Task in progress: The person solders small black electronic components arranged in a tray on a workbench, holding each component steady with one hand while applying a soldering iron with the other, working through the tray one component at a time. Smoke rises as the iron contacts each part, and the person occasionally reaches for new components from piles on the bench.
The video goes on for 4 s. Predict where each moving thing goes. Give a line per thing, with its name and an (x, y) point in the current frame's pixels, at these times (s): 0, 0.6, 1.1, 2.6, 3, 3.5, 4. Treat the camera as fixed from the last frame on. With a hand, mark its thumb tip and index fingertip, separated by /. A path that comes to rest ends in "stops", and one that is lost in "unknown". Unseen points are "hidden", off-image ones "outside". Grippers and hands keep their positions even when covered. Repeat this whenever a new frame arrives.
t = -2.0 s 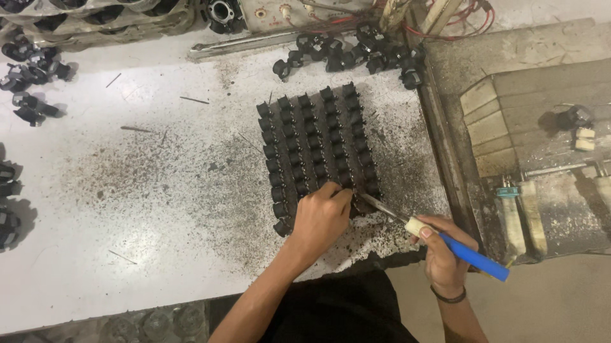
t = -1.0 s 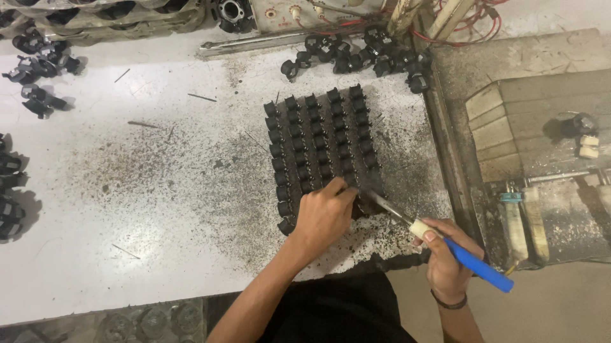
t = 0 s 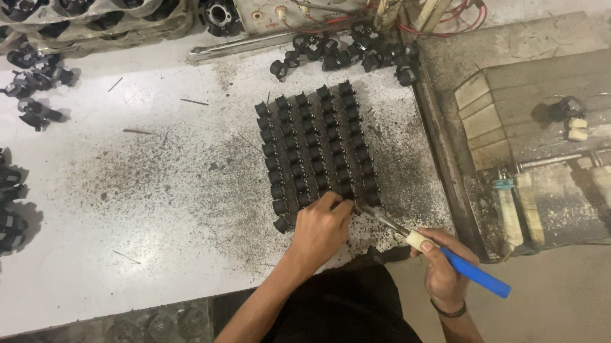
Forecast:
blue-handled soldering iron: (434, 250) (431, 256) (435, 252) (454, 250) (458, 254) (458, 254) (454, 231)
left hand: (347, 213)/(350, 203) (350, 215)/(352, 203) (345, 213)/(349, 204) (366, 215)/(371, 203) (366, 214)/(372, 203) (366, 211)/(370, 201) (357, 186)/(365, 172)
right hand: (426, 243)/(420, 231) (421, 248)/(417, 235) (427, 244)/(423, 231) (444, 241)/(438, 230) (443, 246)/(440, 235) (444, 244)/(439, 232) (444, 221)/(442, 211)

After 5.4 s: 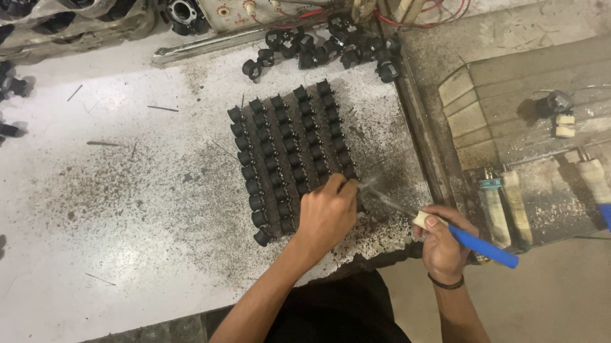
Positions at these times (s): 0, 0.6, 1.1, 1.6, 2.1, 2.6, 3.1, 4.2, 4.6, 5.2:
blue-handled soldering iron: (442, 228) (435, 204) (434, 205) (437, 206) (436, 204) (430, 186) (430, 185) (430, 184) (436, 165) (423, 166)
thin solder wire: hidden hidden hidden hidden hidden hidden hidden hidden (266, 280) (269, 263)
left hand: (351, 193)/(352, 188) (336, 170)/(351, 150) (346, 180)/(350, 171) (344, 181)/(349, 173) (342, 177)/(347, 171) (338, 152)/(347, 137) (341, 166)/(345, 157) (338, 162)/(341, 156) (333, 155)/(346, 146) (332, 145)/(339, 140)
right hand: (431, 220)/(426, 210) (427, 197)/(421, 189) (426, 196)/(419, 189) (429, 197)/(424, 189) (425, 196)/(420, 188) (418, 178)/(412, 171) (418, 176)/(413, 169) (417, 175)/(411, 169) (426, 156)/(420, 150) (411, 157)/(406, 153)

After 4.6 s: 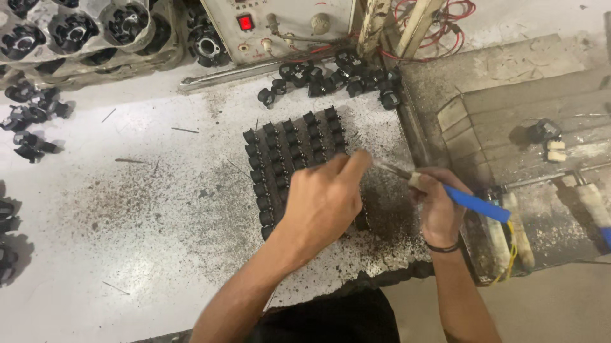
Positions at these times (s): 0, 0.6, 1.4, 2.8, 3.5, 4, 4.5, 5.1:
blue-handled soldering iron: (438, 188) (426, 189) (430, 188) (421, 178) (424, 177) (420, 178) (419, 162) (415, 162)
thin solder wire: (274, 293) (276, 279) (277, 282) (282, 247) (285, 250) (291, 240) (278, 231) (282, 240)
left hand: (340, 176)/(351, 168) (339, 167)/(346, 163) (341, 170)/(346, 164) (335, 155)/(342, 152) (341, 154)/(342, 154) (339, 152)/(340, 151) (335, 91)/(338, 82) (339, 140)/(340, 141)
right hand: (429, 179)/(423, 174) (415, 180)/(410, 176) (419, 179)/(413, 175) (411, 168)/(404, 165) (414, 166)/(408, 163) (409, 168)/(403, 163) (408, 150)/(403, 146) (405, 152)/(400, 150)

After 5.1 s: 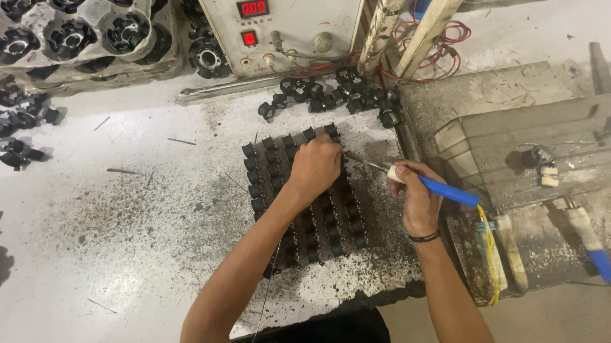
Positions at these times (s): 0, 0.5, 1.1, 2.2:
blue-handled soldering iron: (411, 179) (412, 179) (420, 174) (407, 162)
thin solder wire: (277, 253) (280, 250) (285, 239) (279, 237)
left hand: (336, 155)/(338, 155) (336, 156)/(339, 157) (337, 147)/(336, 148) (333, 143)/(334, 143)
right hand: (402, 169)/(397, 166) (403, 168)/(397, 165) (409, 163)/(403, 157) (399, 152)/(392, 149)

